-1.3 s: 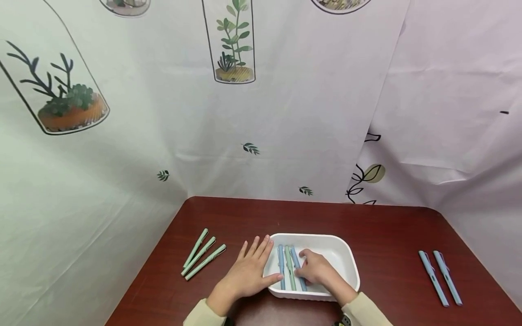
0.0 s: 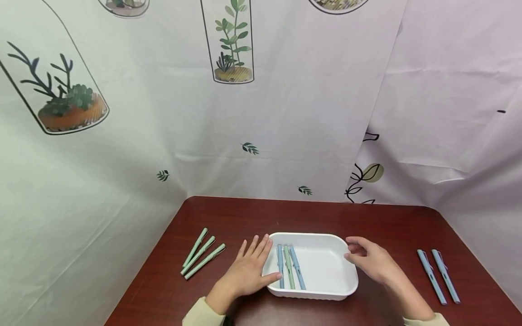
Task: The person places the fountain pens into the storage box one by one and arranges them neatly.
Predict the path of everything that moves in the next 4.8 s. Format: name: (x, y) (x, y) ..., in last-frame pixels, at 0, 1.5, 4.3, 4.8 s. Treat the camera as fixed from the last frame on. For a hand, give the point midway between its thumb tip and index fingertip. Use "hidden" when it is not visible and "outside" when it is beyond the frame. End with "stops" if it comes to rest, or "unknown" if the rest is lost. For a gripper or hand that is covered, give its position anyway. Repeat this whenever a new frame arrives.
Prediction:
light blue fountain pen: (431, 276) hidden hidden (393, 262)
right hand: (345, 251) (410, 261) unknown

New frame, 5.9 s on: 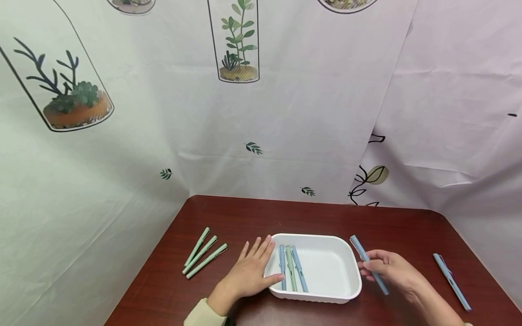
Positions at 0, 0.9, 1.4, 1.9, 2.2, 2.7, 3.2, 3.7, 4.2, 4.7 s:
light blue fountain pen: (369, 265) (355, 262) (342, 260) (331, 261) (328, 260) (322, 264) (318, 267) (314, 269) (309, 270) (308, 270)
right hand: (362, 267) (349, 260) (338, 255) (327, 254) (322, 254) (316, 258) (313, 264) (310, 267) (305, 269) (304, 269)

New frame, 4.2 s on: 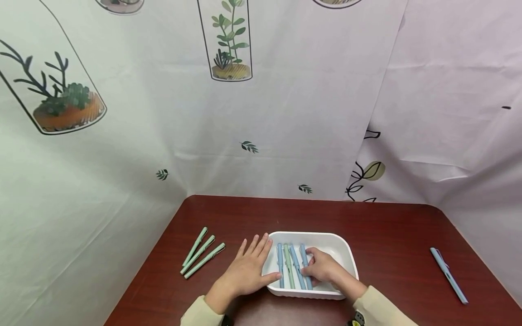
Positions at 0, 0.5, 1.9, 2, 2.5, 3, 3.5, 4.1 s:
right hand: (302, 266) (301, 266) (321, 258) (326, 257) (349, 255) (375, 257) (395, 260) (419, 259)

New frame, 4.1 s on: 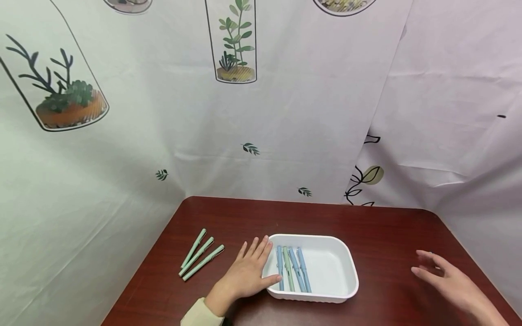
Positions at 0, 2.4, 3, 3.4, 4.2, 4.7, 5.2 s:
light blue fountain pen: hidden hidden hidden hidden (414, 264) (401, 263) (390, 263)

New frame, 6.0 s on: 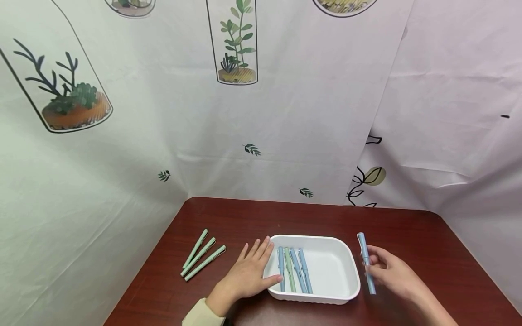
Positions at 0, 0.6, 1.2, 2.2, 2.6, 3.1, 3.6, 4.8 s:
light blue fountain pen: (367, 264) (351, 264) (339, 265) (321, 269) (317, 270) stops
right hand: (365, 261) (349, 262) (337, 263) (319, 270) (316, 273) (311, 273) (312, 272) (342, 263)

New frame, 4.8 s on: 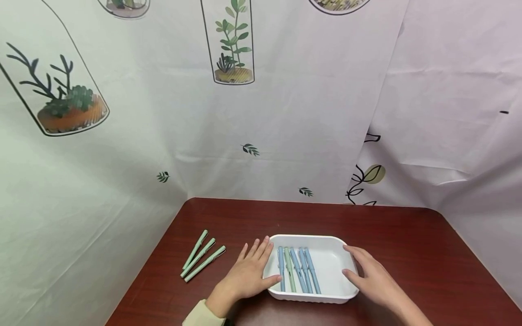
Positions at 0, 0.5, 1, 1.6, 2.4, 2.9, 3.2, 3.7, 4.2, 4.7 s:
right hand: (342, 262) (338, 267) (337, 274) stops

